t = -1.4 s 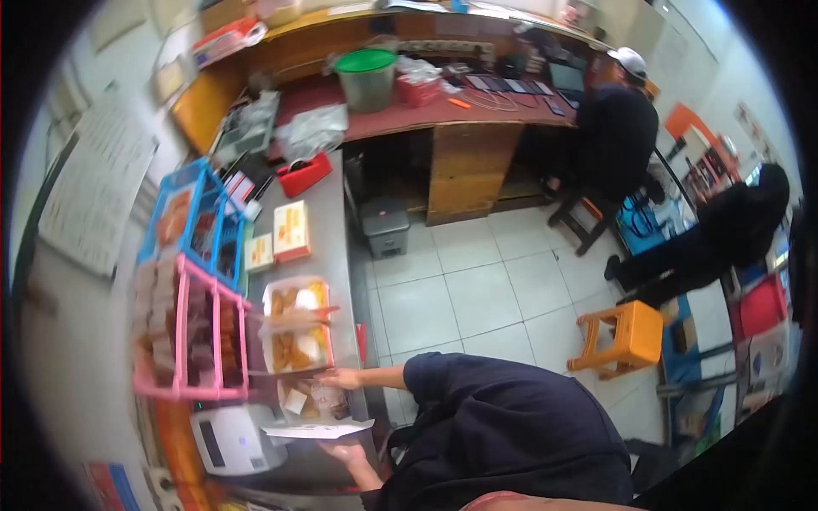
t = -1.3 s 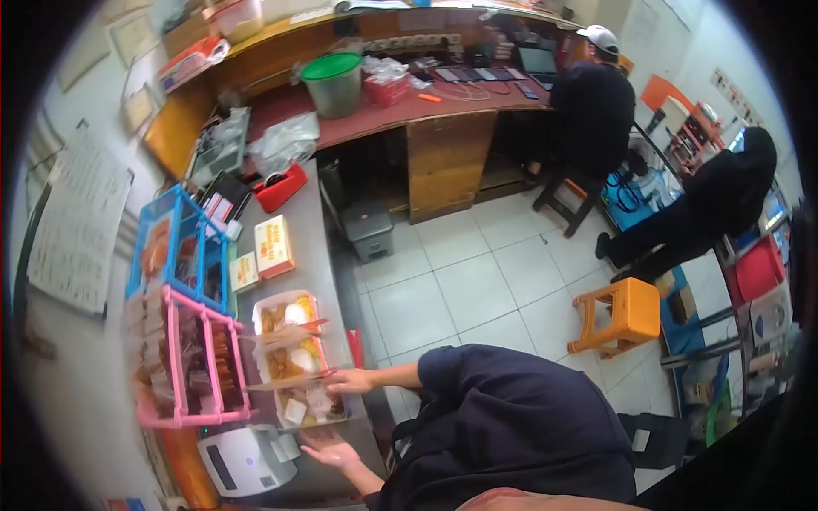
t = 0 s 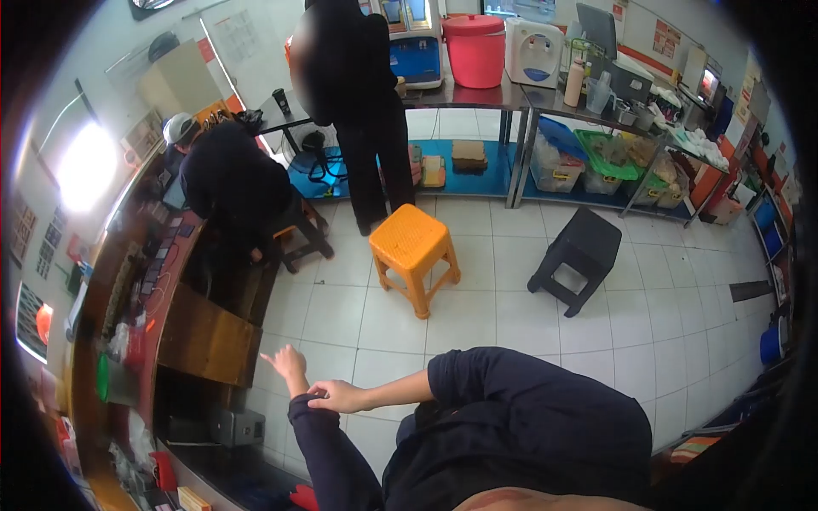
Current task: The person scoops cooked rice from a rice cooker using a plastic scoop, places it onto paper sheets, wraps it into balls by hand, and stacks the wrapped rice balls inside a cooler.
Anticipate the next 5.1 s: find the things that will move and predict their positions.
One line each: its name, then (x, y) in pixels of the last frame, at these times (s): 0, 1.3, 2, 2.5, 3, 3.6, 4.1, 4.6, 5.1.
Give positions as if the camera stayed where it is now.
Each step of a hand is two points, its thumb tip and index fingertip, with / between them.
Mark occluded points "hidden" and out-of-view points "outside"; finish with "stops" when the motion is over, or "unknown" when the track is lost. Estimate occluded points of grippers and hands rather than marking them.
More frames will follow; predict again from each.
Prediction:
clear drinking jar: hidden hidden hidden (397, 79) (410, 72) (417, 29) (419, 10) (416, 7) (401, 60)
yellow jar lid: hidden hidden hidden (396, 77) (403, 69) (390, 69) (393, 63) (391, 58) (397, 56)
left hand: (293, 357)/(291, 356) (544, 214)/(543, 216) (478, 110)/(480, 112) (403, 78)/(389, 75) (410, 67)/(398, 67) (389, 66)/(391, 69) (391, 60)/(392, 64) (390, 55)/(391, 59) (405, 58)/(391, 54)
right hand: (310, 407)/(310, 398) (520, 236)/(520, 242) (534, 167)/(530, 168) (422, 93)/(422, 95) (410, 80)/(411, 73) (419, 32)/(415, 26) (422, 13)/(419, 8) (416, 11)/(416, 6) (401, 66)/(400, 59)

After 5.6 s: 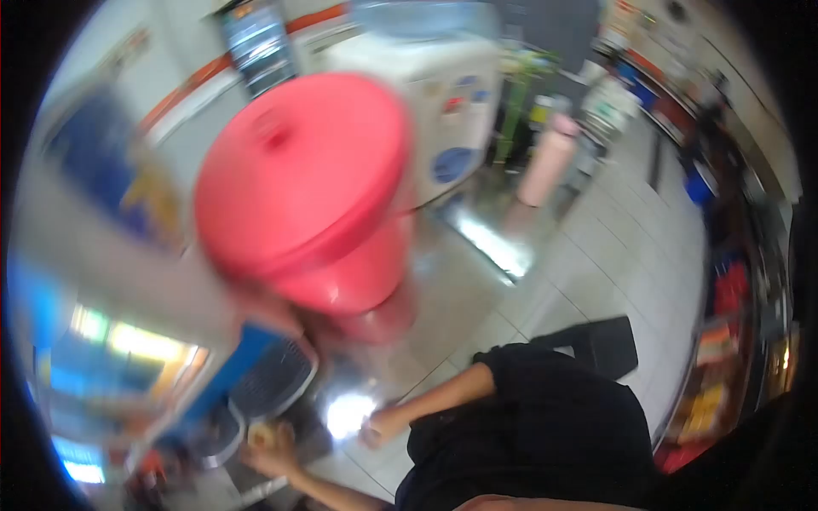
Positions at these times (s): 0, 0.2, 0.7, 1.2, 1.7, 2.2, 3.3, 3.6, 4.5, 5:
teal plastic scoop: hidden hidden (605, 108) (605, 108) (605, 107) (631, 79) (634, 81) (630, 59) (580, 35) (588, 48)
large steel rice cooker lid: hidden (595, 43) (595, 43) (595, 43) (595, 43) (595, 43) (598, 46) (601, 38) (549, 5) (551, 6)
left hand: (270, 425)/(241, 434) (334, 352)/(295, 358) (627, 224)/(627, 215) (641, 155)/(638, 156) (599, 94)/(592, 95) (595, 104)/(595, 108) (620, 60)/(622, 58) (623, 42)/(623, 40) outside/(548, 1) (603, 31)/(596, 27)
right hand: (374, 446)/(360, 441) (490, 394)/(473, 394) (691, 220)/(677, 201) (643, 119)/(638, 117) (608, 107)/(605, 103) (630, 85)/(627, 85) (633, 85)/(630, 85) (630, 65)/(630, 61) (582, 36)/(581, 35) (591, 48)/(590, 48)

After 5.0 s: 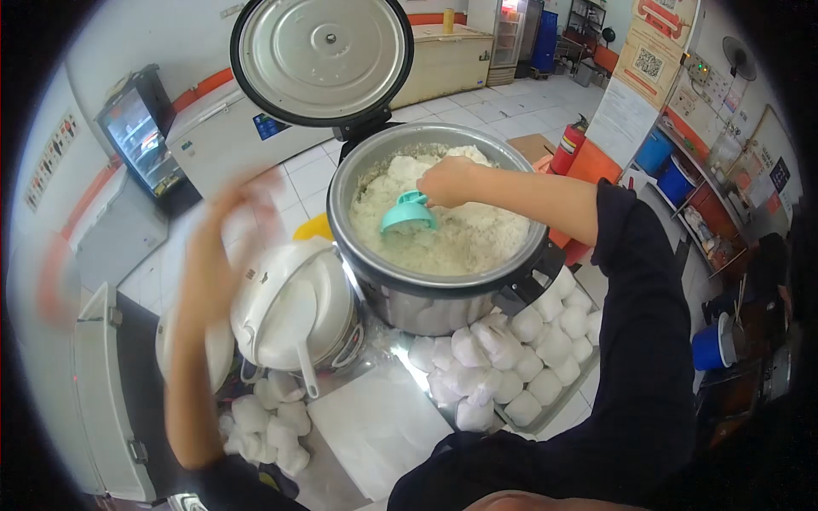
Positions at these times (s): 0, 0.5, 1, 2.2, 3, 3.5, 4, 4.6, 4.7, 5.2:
teal plastic scoop: (408, 215) (416, 205) (400, 217) (405, 225) (404, 226) (412, 245) (405, 214) (424, 250) (429, 252) (446, 222)
left hand: (272, 231)/(268, 183) (387, 343)/(337, 310) (161, 353)/(164, 359) (181, 370)/(164, 365) (211, 318)/(210, 317) (390, 441)/(369, 419) (404, 438)/(363, 414) (407, 446)/(370, 428) (407, 445)/(370, 428) (394, 459)/(355, 440)
right hand: (435, 207)/(442, 198) (448, 201)/(456, 195) (427, 203)/(433, 189) (433, 218)/(442, 202) (432, 222)/(441, 206) (449, 240)/(460, 230) (434, 202)/(446, 195) (451, 248)/(467, 240) (459, 253)/(473, 242) (484, 245)/(493, 259)

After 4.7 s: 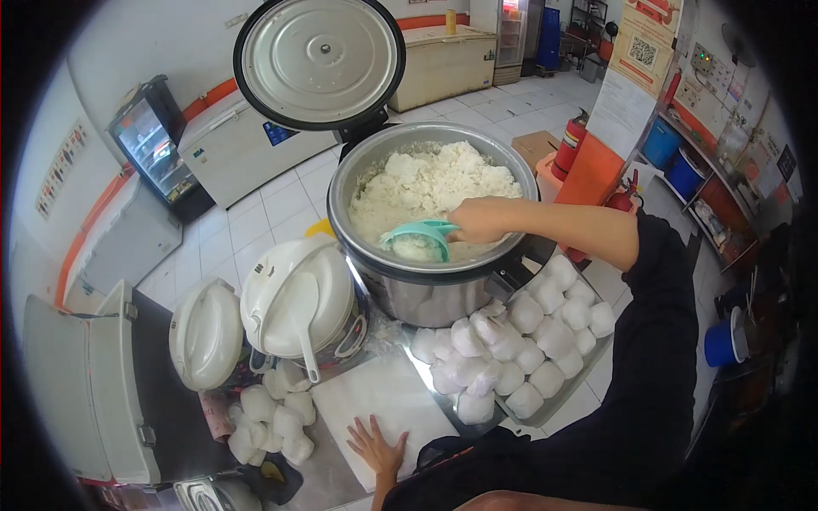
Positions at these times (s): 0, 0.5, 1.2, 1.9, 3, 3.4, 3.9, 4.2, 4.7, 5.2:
teal plastic scoop: (417, 239) (438, 196) (418, 238) (423, 356) (431, 348) (442, 365) (459, 362) (451, 372) (429, 423) (432, 445)
left hand: (407, 435)/(371, 417) (394, 448)/(356, 428) (395, 452)/(358, 433) (383, 400)/(371, 392) (374, 342)/(381, 341) (382, 345)/(382, 346) (358, 402)/(364, 409) (387, 429)/(364, 411) (368, 405)/(345, 391) (363, 398)/(341, 381)
right hand: (448, 241)/(464, 231) (465, 229)/(476, 243) (441, 275)/(448, 289) (432, 383)/(428, 385) (436, 372)/(435, 376) (443, 384)/(443, 390) (459, 387)/(459, 395) (454, 397)/(452, 402) (433, 443)/(431, 446) (432, 458)/(435, 464)

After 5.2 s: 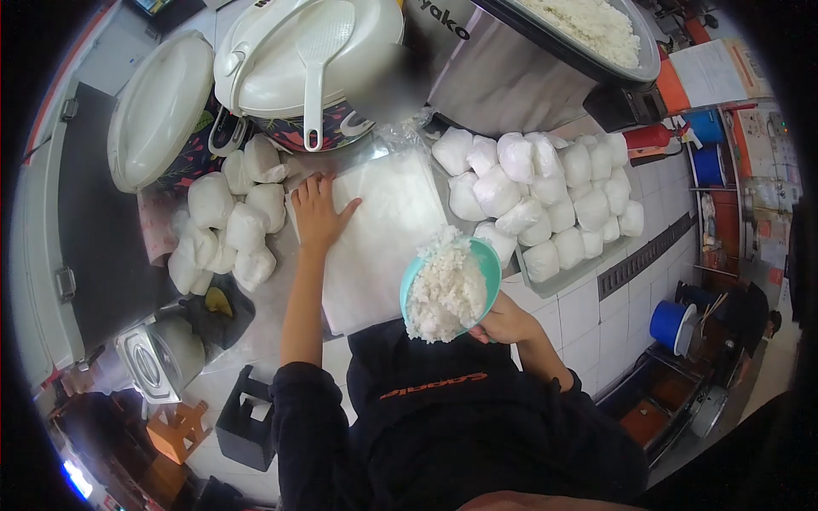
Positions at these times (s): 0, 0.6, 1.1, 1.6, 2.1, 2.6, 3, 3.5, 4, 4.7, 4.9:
teal plastic scoop: (451, 286) (418, 209) (386, 217) (385, 228) (398, 229) stops
clear plastic glove: hidden hidden hidden hidden hidden hidden hidden hidden (645, 123) (657, 135) (659, 141)
left hand: (355, 201)/(331, 173) (424, 365)/(419, 345) (403, 344)/(397, 336) (399, 340)/(394, 335) (502, 360)/(495, 360) (656, 333)/(654, 332) (644, 243)/(641, 233) (660, 150)/(655, 146) (646, 123)/(643, 122) (665, 144)/(664, 147) (671, 148)/(668, 148)
right hand: (459, 306)/(458, 316) (426, 241)/(428, 247) (403, 242)/(418, 230) (422, 274)/(430, 263) (491, 352)/(482, 346) (628, 314)/(617, 305) (678, 269)/(669, 259) (678, 219)/(673, 217) (686, 180)/(683, 181) (655, 134)/(652, 132) (663, 143)/(661, 141)

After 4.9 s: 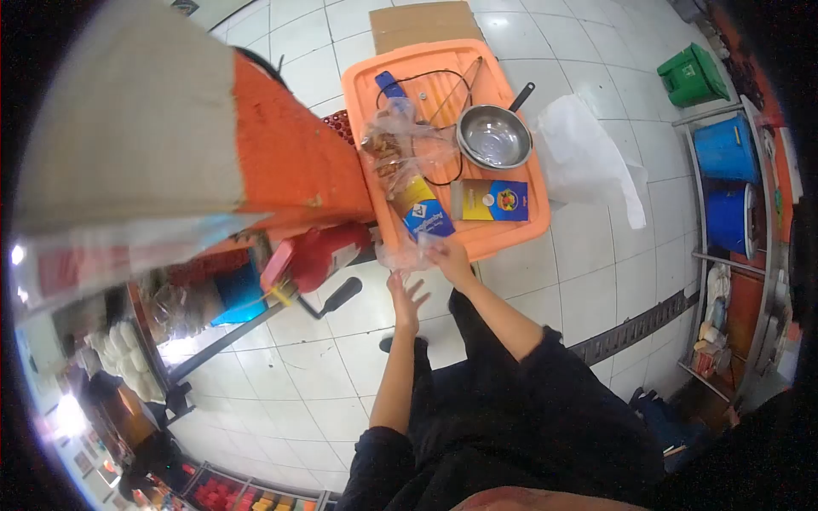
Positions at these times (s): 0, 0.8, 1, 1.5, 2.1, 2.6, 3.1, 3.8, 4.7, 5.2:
clear plastic glove: (405, 254) (252, 499) outside (200, 484) (172, 460) (125, 431) (89, 396) (105, 369) (89, 356) (90, 353)
left hand: (409, 279)/(414, 276) outside/(243, 503) outside (199, 489)/(201, 491) (176, 459)/(176, 456) (132, 439)/(128, 428) (91, 407)/(83, 390) (107, 377)/(106, 369) (89, 355)/(86, 349) (90, 352)/(89, 349)
right hand: (427, 255)/(428, 248) (256, 492)/(262, 492) (250, 510)/(253, 508) (191, 473)/(189, 467) (165, 461)/(164, 458) (129, 442)/(129, 440) (101, 406)/(100, 405) (110, 388)/(112, 390) (106, 361)/(109, 361) (109, 362)/(112, 358)

